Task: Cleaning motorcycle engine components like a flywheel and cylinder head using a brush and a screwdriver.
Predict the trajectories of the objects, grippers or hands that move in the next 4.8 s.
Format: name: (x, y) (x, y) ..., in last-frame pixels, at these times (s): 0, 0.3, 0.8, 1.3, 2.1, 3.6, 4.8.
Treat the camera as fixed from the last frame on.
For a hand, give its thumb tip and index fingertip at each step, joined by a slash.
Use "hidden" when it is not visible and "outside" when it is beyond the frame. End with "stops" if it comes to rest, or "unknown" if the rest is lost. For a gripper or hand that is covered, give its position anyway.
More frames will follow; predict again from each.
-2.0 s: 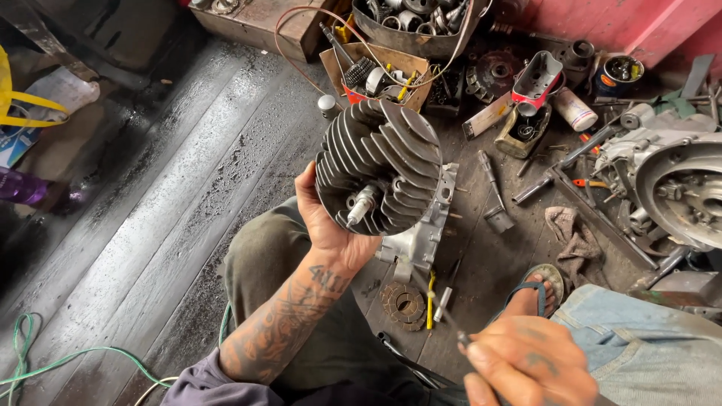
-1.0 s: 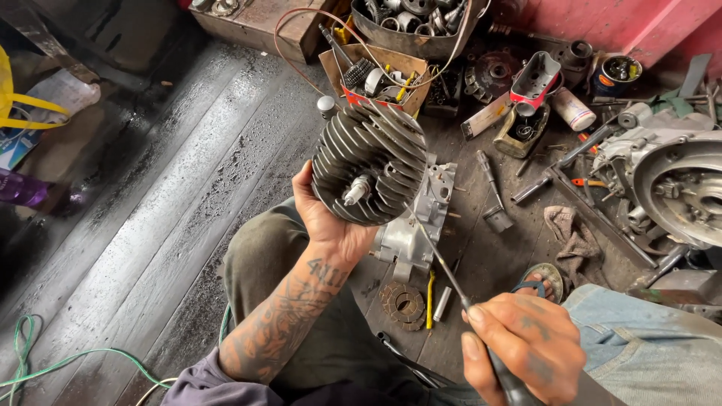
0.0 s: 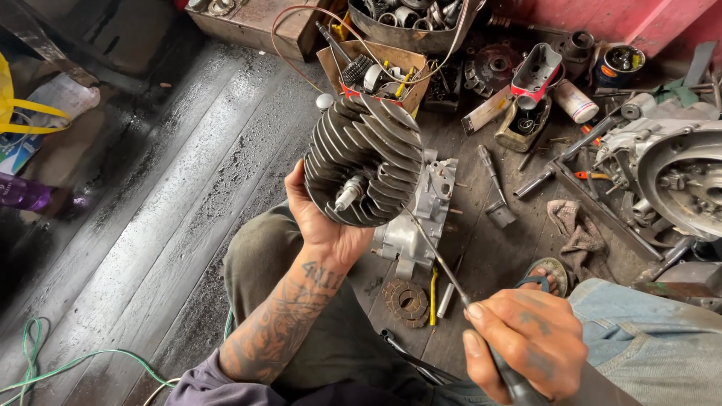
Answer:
finned cylinder head with spark plug: (363, 161) (366, 162) (363, 161) (363, 160) (362, 157) (379, 163) (389, 165)
long black-handled screwdriver: (465, 299) (454, 299) (462, 305) (460, 303) (425, 313) (463, 283) (466, 288)
left hand: (306, 159)/(345, 143) (306, 160)/(347, 144) (305, 159)/(347, 142) (305, 159)/(346, 141) (303, 158)/(345, 140) (319, 158)/(357, 143) (323, 159)/(368, 145)
right hand: (469, 332)/(474, 323) (457, 327)/(459, 319) (468, 338)/(474, 328) (471, 344)/(479, 327) (446, 344)/(452, 331) (469, 311)/(475, 294) (467, 314)/(469, 299)

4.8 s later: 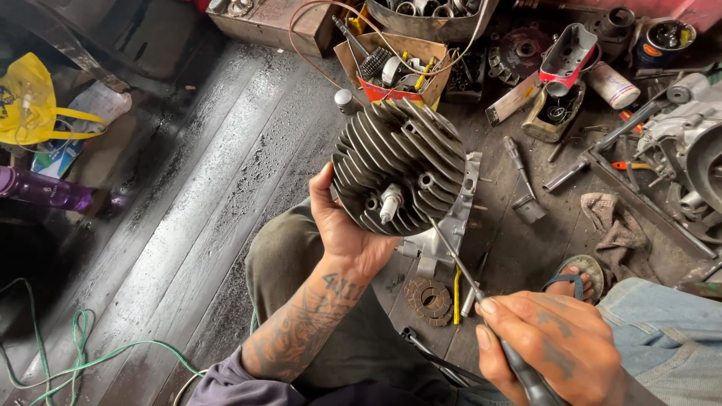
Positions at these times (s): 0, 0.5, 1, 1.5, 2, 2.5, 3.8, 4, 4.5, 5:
finned cylinder head with spark plug: (399, 168) (396, 159) (414, 166) (410, 165) (424, 175) (421, 174) (419, 174) (424, 173) (417, 172) (431, 180)
long black-handled screwdriver: (482, 299) (509, 299) (531, 315) (491, 309) (495, 315) (491, 315) (503, 300) (505, 299) (491, 292) (520, 308)
left hand: (332, 164)/(377, 148) (318, 171)/(371, 148) (337, 172)/(369, 171) (338, 162)/(395, 145) (353, 163)/(407, 151) (353, 162)/(406, 149) (352, 163)/(402, 150) (357, 163)/(405, 152) (351, 161)/(396, 151) (363, 165)/(412, 156)
right hand: (484, 325)/(484, 311) (512, 326)/(526, 309) (539, 353)/(549, 332) (499, 340)/(499, 329) (505, 347)/(503, 335) (496, 346)/(493, 332) (509, 330)/(506, 301) (514, 335)/(514, 307) (512, 331)/(499, 307) (527, 342)/(528, 316)

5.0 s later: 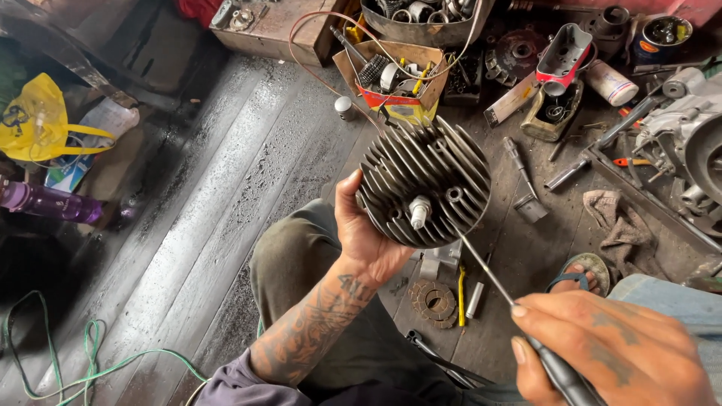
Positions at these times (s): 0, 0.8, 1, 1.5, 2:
long black-handled screwdriver: (516, 307) (666, 304) (627, 319) (579, 299) (568, 310)
left hand: (359, 172)/(406, 161) (369, 181)/(421, 171) (365, 178)/(409, 173) (370, 180)/(426, 169) (368, 181)/(420, 172)
right hand: (524, 341)/(523, 315) (718, 340)/(714, 300) (669, 352)/(661, 318) (578, 318)/(602, 286) (584, 367)/(571, 316)

